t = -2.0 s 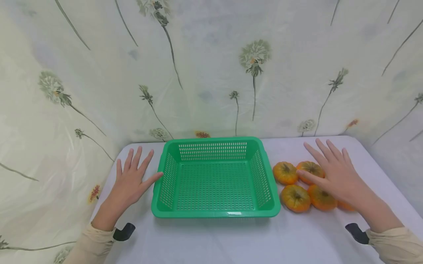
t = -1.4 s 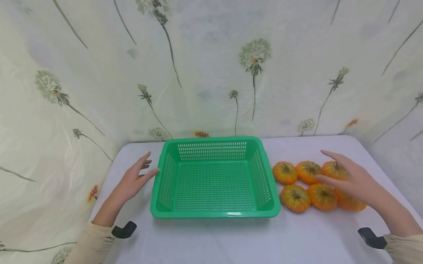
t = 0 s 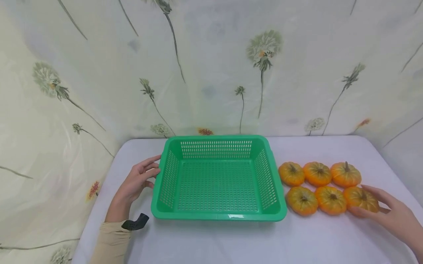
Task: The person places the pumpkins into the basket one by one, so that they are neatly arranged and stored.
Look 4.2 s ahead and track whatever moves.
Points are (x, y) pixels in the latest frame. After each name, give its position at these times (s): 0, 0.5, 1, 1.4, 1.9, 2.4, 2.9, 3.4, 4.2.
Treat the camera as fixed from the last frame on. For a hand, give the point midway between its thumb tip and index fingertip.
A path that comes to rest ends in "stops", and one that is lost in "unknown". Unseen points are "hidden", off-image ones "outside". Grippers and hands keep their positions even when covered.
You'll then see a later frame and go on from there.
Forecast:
small orange pumpkin: (361, 201) (361, 201) (363, 199) (365, 193) (351, 183) (329, 174) (305, 168) (284, 166) (254, 160)
right hand: (361, 191) (366, 194) (370, 192) (370, 185) (356, 177) (332, 169) (311, 165) (289, 163) (261, 157)

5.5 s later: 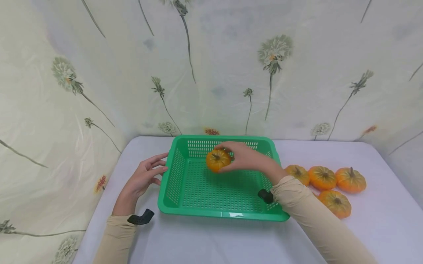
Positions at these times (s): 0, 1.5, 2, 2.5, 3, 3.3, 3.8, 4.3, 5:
small orange pumpkin: (218, 161) (198, 166) stops
right hand: (224, 160) (207, 163) (207, 163) (208, 160) (209, 157) (209, 156) (211, 156) (218, 155) (247, 153)

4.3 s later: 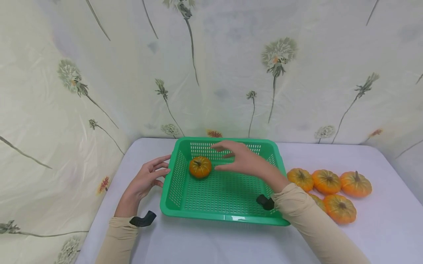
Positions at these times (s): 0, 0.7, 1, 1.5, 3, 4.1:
right hand: (221, 157) (250, 156) (264, 158) (281, 165) (339, 190) (343, 200)

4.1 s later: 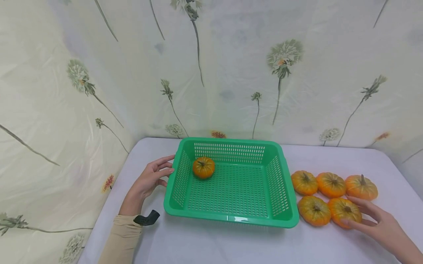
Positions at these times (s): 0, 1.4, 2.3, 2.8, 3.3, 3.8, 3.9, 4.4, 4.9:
small orange pumpkin: (345, 213) (345, 204) (326, 186) (315, 177) (296, 168) (282, 166) (279, 166) (266, 166) (253, 163)
right hand: (348, 203) (351, 195) (331, 180) (320, 172) (303, 164) (287, 163) (285, 163) (270, 162) (258, 159)

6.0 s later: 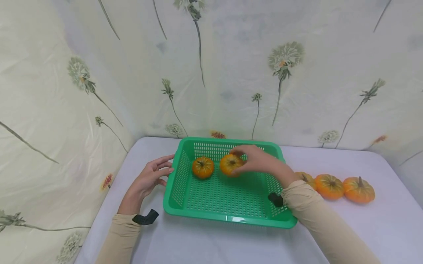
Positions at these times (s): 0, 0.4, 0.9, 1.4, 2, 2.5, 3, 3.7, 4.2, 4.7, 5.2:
right hand: (238, 163) (234, 166) (233, 166) (232, 165) (233, 164) (239, 159) (242, 156) (249, 158) (264, 158) (279, 166) (295, 179)

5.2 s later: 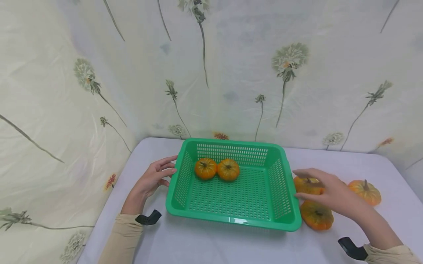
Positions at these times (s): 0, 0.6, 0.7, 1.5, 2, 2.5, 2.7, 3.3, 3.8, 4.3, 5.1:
small orange pumpkin: (317, 215) (317, 215) (317, 215) (316, 216) (316, 216) (320, 209) (321, 204) (316, 192) (308, 183) (294, 179) (272, 169)
right hand: (298, 182) (312, 193) (313, 196) (317, 210) (318, 209) (322, 204) (323, 200) (318, 187) (309, 180) (295, 175) (274, 168)

